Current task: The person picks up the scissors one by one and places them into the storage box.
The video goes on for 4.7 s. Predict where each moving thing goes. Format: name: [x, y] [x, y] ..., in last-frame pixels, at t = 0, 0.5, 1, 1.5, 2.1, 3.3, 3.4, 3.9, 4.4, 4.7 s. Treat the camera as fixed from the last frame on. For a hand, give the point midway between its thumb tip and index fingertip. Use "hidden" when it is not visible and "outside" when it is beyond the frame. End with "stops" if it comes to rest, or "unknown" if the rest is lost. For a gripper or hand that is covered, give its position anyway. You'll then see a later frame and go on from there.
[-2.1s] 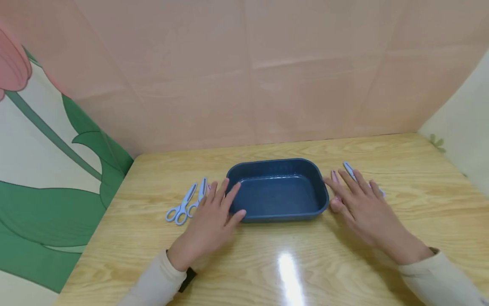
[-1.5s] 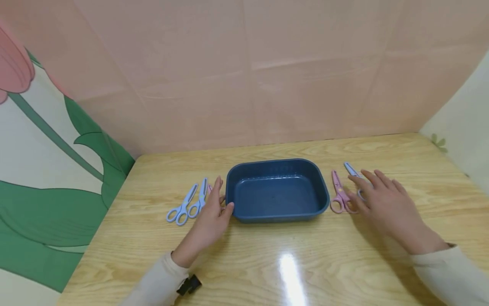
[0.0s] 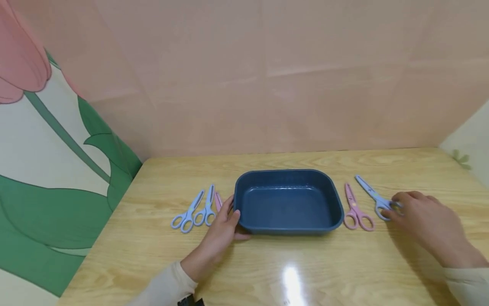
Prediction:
right hand: [396, 211] [402, 213] [402, 213] [403, 212] [402, 211] [405, 209] [405, 208] [405, 199] stops

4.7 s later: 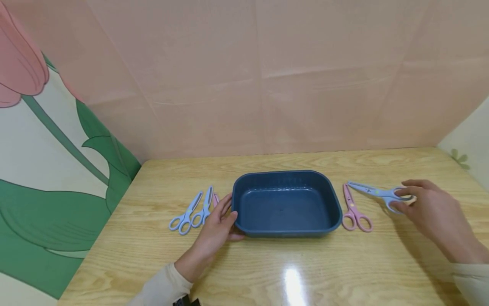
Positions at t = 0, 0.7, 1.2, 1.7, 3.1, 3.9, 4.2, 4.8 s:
light blue scissors: [380, 194] [380, 195] [380, 194] [380, 187] [369, 182] [342, 176] [333, 179] [321, 191]
right hand: [402, 201] [402, 203] [400, 202] [403, 195] [394, 191] [369, 178] [358, 184] [346, 194]

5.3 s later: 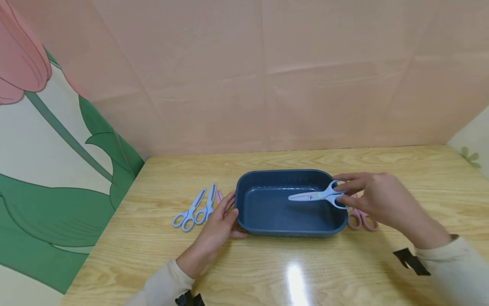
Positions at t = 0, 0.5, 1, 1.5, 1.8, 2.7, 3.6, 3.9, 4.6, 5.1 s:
light blue scissors: [320, 196] [319, 200] [319, 204] [319, 206] [318, 208] [310, 213] [305, 214] [305, 214] stops
right hand: [344, 196] [341, 199] [339, 200] [339, 203] [338, 206] [333, 213] [330, 215] [329, 215] [348, 194] [361, 203]

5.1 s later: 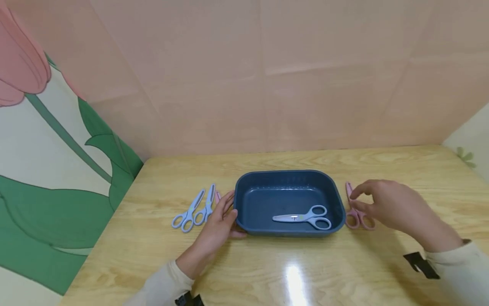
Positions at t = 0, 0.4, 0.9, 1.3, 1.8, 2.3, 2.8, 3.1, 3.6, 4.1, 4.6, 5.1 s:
pink scissors: [355, 208] [355, 208] [355, 207] [357, 206] [359, 205] [363, 206] [364, 207] [364, 207] [364, 202] stops
right hand: [359, 203] [366, 218] [368, 220] [371, 220] [380, 216] [384, 210] [383, 208] [383, 206] [385, 201] [381, 197] [382, 200] [382, 194]

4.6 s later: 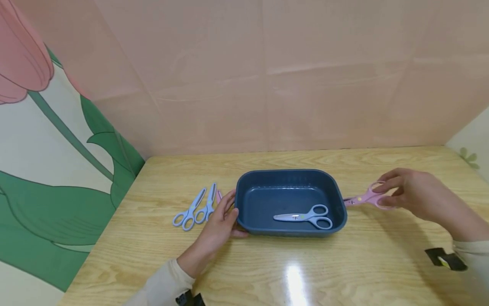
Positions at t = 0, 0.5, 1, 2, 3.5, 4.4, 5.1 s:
pink scissors: [365, 198] [364, 198] [364, 198] [366, 189] [372, 178] [349, 180] [325, 182]
right hand: [384, 200] [384, 194] [383, 201] [384, 185] [395, 179] [370, 182] [345, 182]

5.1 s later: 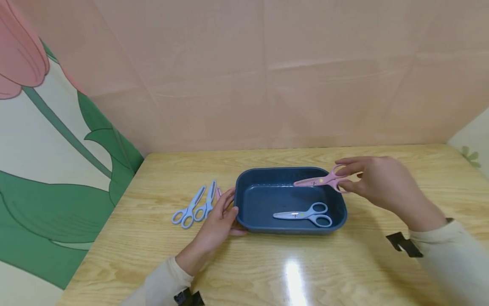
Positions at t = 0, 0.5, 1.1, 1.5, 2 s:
pink scissors: [325, 180] [316, 184] stops
right hand: [345, 180] [335, 184] [334, 187] stops

